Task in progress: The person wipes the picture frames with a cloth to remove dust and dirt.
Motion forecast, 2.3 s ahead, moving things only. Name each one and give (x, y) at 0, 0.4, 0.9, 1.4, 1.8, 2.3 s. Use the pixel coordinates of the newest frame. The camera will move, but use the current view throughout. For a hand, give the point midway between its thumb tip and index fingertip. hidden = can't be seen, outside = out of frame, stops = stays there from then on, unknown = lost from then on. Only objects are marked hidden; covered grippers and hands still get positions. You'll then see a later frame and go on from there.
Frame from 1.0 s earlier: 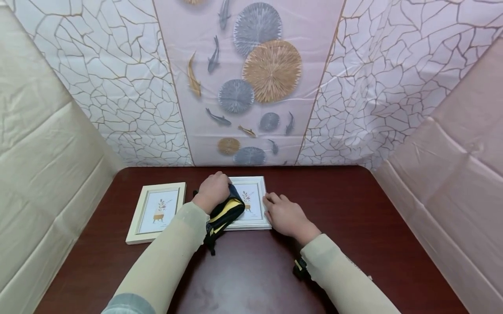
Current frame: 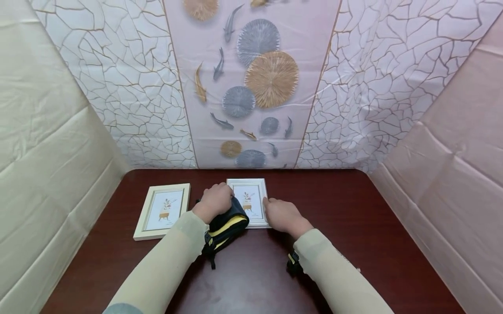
dark gray and yellow cloth: (229, 221) (229, 232) (227, 240) (228, 242) (231, 243) (232, 249)
left hand: (237, 198) (237, 208) (237, 216) (239, 217) (239, 221) (244, 223)

